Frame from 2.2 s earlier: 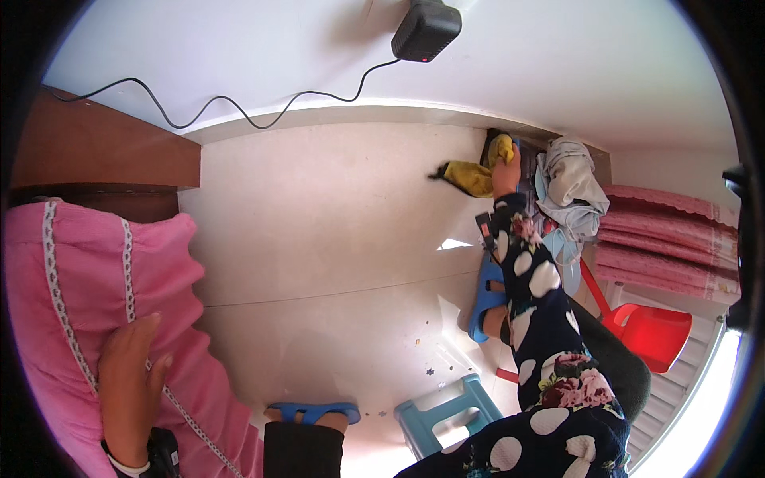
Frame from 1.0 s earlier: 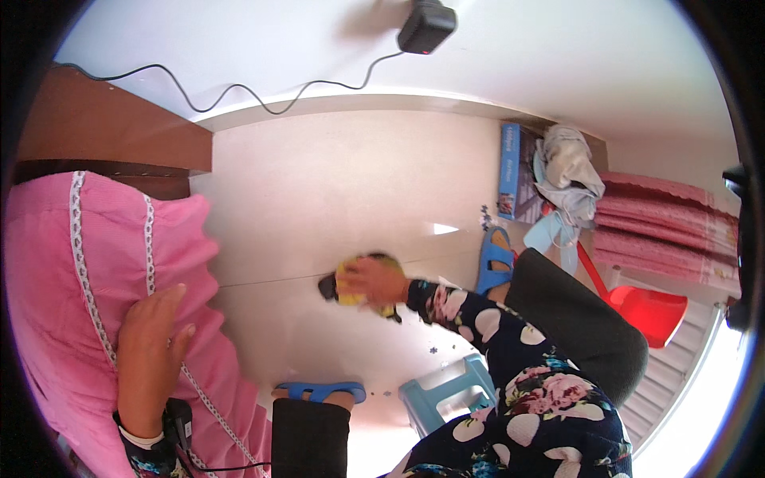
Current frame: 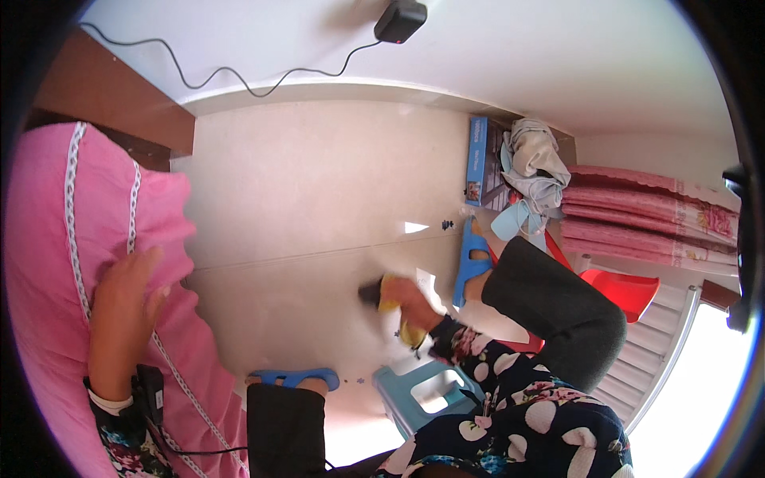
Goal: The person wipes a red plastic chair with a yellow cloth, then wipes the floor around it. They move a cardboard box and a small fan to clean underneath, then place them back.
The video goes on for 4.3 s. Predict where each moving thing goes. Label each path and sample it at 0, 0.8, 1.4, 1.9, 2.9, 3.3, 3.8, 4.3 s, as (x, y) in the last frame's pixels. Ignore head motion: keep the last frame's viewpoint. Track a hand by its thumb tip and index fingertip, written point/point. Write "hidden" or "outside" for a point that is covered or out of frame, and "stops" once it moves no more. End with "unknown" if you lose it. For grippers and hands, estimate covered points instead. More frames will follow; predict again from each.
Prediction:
yellow and black cloth: (391, 299) (387, 314) (349, 249) (328, 179) (263, 140) (230, 212) (227, 153) (392, 141)
left hand: (156, 293)/(151, 252) (161, 290)/(156, 249) (160, 286)/(159, 248) (162, 288)/(159, 252) (166, 314)/(163, 274) (163, 324)/(160, 276) (155, 340)/(148, 284) (159, 327)/(149, 280)
right hand: (395, 297)/(387, 291) (405, 313)/(398, 306) (357, 256)/(345, 247) (342, 169)/(330, 155) (270, 129)/(262, 110) (227, 208)/(209, 209) (226, 132)/(215, 124) (406, 124)/(407, 107)

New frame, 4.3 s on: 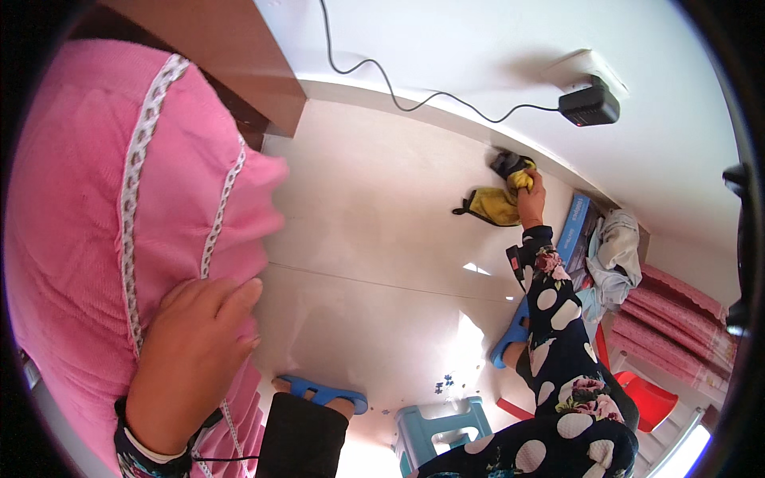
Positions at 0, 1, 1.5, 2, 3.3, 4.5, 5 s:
yellow and black cloth: (502, 194) (372, 377) (383, 369) (421, 413) outside (296, 476) outside
red plastic chair: (642, 398) (642, 398) (642, 398) (642, 398) (597, 388) (635, 371) (444, 193)
left hand: (245, 341)/(252, 288) (240, 335)/(252, 288) (235, 296)/(244, 248) (398, 440)/(397, 383) outside outside/(264, 458) outside/(278, 473)
right hand: (520, 182)/(526, 165) (376, 380)/(359, 378) (388, 369)/(374, 365) (426, 408)/(413, 380) (613, 371)/(617, 364) (658, 304)/(656, 284) (499, 142)/(497, 154)

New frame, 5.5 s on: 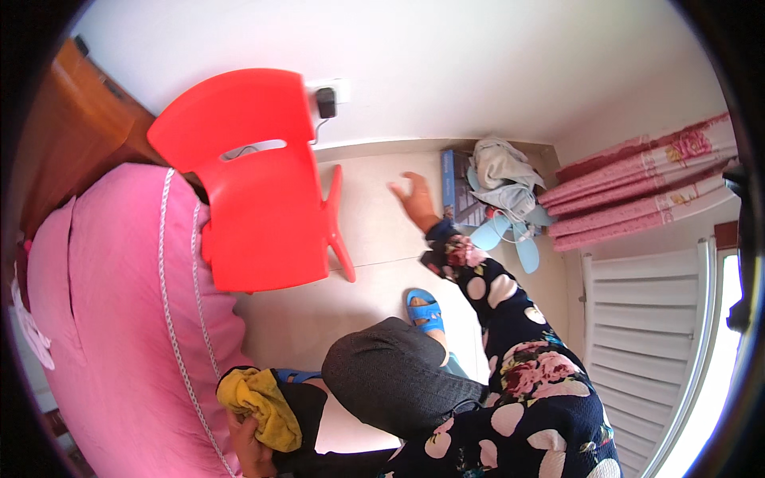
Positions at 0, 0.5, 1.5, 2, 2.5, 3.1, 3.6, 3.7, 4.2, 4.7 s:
yellow and black cloth: (261, 406) (263, 373) (267, 358) (269, 355) (278, 344) (267, 350) (268, 355) (268, 351) (285, 356) (288, 373)
Spider-Man cardboard box: (460, 191) (460, 191) (460, 191) (460, 191) (460, 191) (490, 203) (472, 197) (479, 191) (447, 209) (419, 245)
crumpled white-grey garment: (504, 178) (498, 177) (503, 220) (501, 305) (525, 290) stops
small light-blue fan: (512, 229) (512, 229) (498, 285) (499, 356) (491, 360) stops
left hand: (254, 418)/(238, 388) (254, 378)/(243, 352) (261, 366)/(249, 334) (262, 365)/(252, 331) (270, 350)/(260, 322) (261, 359)/(249, 330) (264, 363)/(249, 327) (262, 367)/(245, 330) (278, 365)/(266, 330) (281, 382)/(273, 347)
right hand: (391, 186)/(404, 174) (505, 187)/(528, 172) (518, 255)/(519, 247) (512, 342)/(513, 329) (488, 230)/(474, 243) (486, 231)/(479, 233) (484, 252)/(477, 242) (489, 253)/(482, 238) (394, 261)/(399, 250) (373, 282)/(367, 280)

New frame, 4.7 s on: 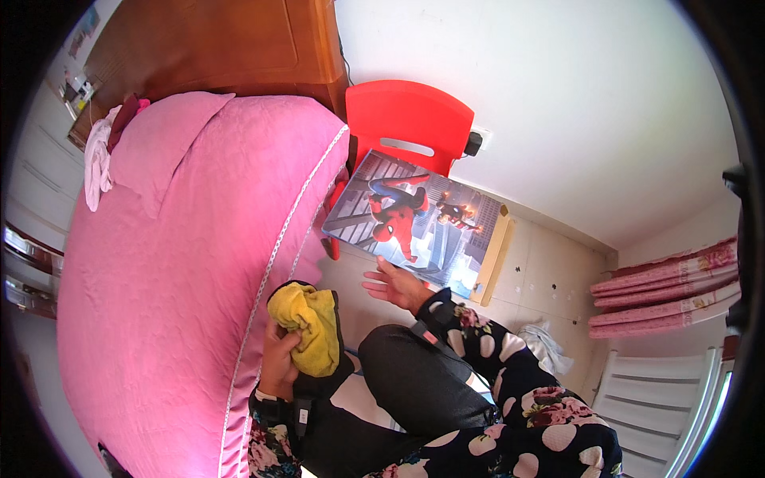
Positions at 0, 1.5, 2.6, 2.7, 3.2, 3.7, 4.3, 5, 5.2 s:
yellow and black cloth: (307, 325) (320, 319) (352, 294) (353, 295) (357, 310) (340, 312) (336, 294) (344, 312) (343, 318)
Spider-Man cardboard box: (418, 225) (394, 236) stops
crumpled white-grey garment: (544, 348) (544, 348) (542, 350) (549, 352) (493, 214) (374, 197) stops
small light-blue fan: (484, 357) (484, 357) (484, 357) (484, 357) (484, 357) (484, 357) (506, 407) (558, 290) (521, 230)
left hand: (300, 333)/(294, 301) (309, 328)/(305, 296) (343, 290)/(344, 267) (345, 296)/(343, 268) (347, 314)/(342, 278) (328, 317)/(325, 283) (331, 292)/(326, 270) (334, 318)/(328, 279) (333, 324)/(327, 284)
right hand: (380, 258)/(371, 266) (418, 277)/(402, 284) (540, 365)/(546, 359) (548, 363)/(554, 357) (528, 239)/(541, 213) (525, 289)/(525, 278) (514, 404)/(528, 403) (578, 298)/(586, 285) (565, 231)/(569, 208)

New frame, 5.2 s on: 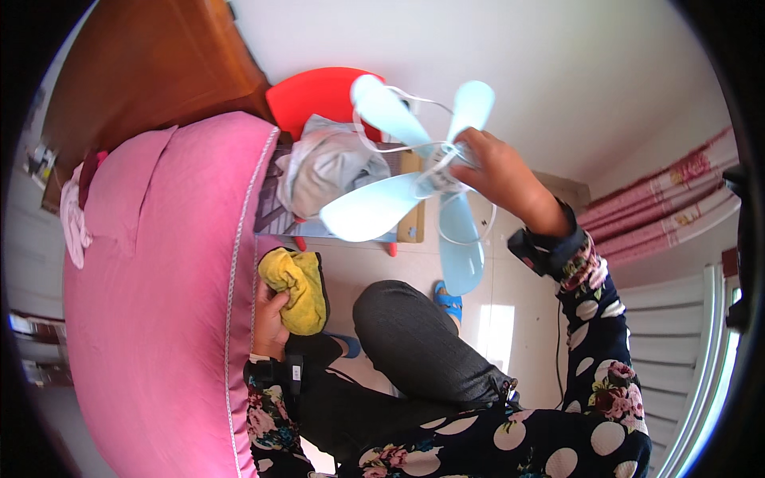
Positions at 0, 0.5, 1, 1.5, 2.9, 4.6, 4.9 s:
yellow and black cloth: (295, 288) (283, 294) (280, 292) (283, 289) (288, 286) (486, 259) (553, 333)
small light-blue fan: (436, 177) (313, 187) (314, 185) (318, 182) (331, 202) stops
left hand: (286, 294)/(279, 264) (275, 302)/(264, 272) (273, 299)/(261, 268) (275, 297)/(263, 267) (279, 293)/(270, 262) (457, 264)/(458, 267) (477, 265)/(477, 268)
right hand: (458, 170)/(461, 145) (315, 169)/(321, 153) (309, 171)/(332, 140) (338, 196)/(344, 153) (366, 230)/(368, 194) (478, 277)/(480, 266) (539, 338)/(547, 335)

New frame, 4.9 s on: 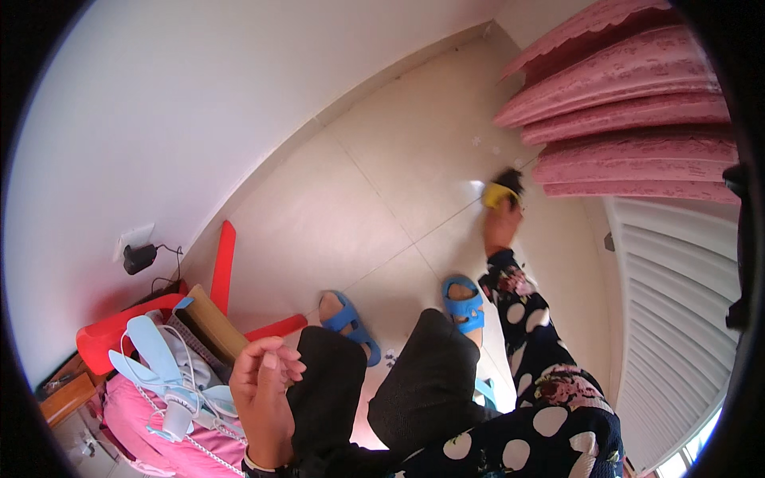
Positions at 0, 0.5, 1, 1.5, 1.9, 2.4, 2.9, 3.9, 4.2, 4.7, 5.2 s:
yellow and black cloth: (503, 190) (289, 205) (429, 102) (265, 222) (339, 137) (416, 84) (470, 63) (533, 170) (552, 241) (448, 103) (554, 245)
left hand: (266, 353)/(275, 342) (267, 347)/(278, 346) (277, 337)/(286, 325) (298, 337)/(311, 324) (284, 335)/(298, 328) (282, 324)/(291, 315) (281, 320)/(290, 312) (301, 343)/(312, 334) (308, 353)/(320, 340) (316, 340)/(326, 331) (313, 356)/(322, 341)
right hand: (491, 207)/(498, 196) (303, 214)/(297, 209) (415, 121)/(423, 111) (276, 222)/(274, 218) (355, 139)/(351, 132) (432, 87)/(430, 82) (459, 77)/(471, 69) (529, 175)/(533, 174) (545, 234)/(547, 228) (451, 149)/(461, 138) (541, 242)/(546, 242)

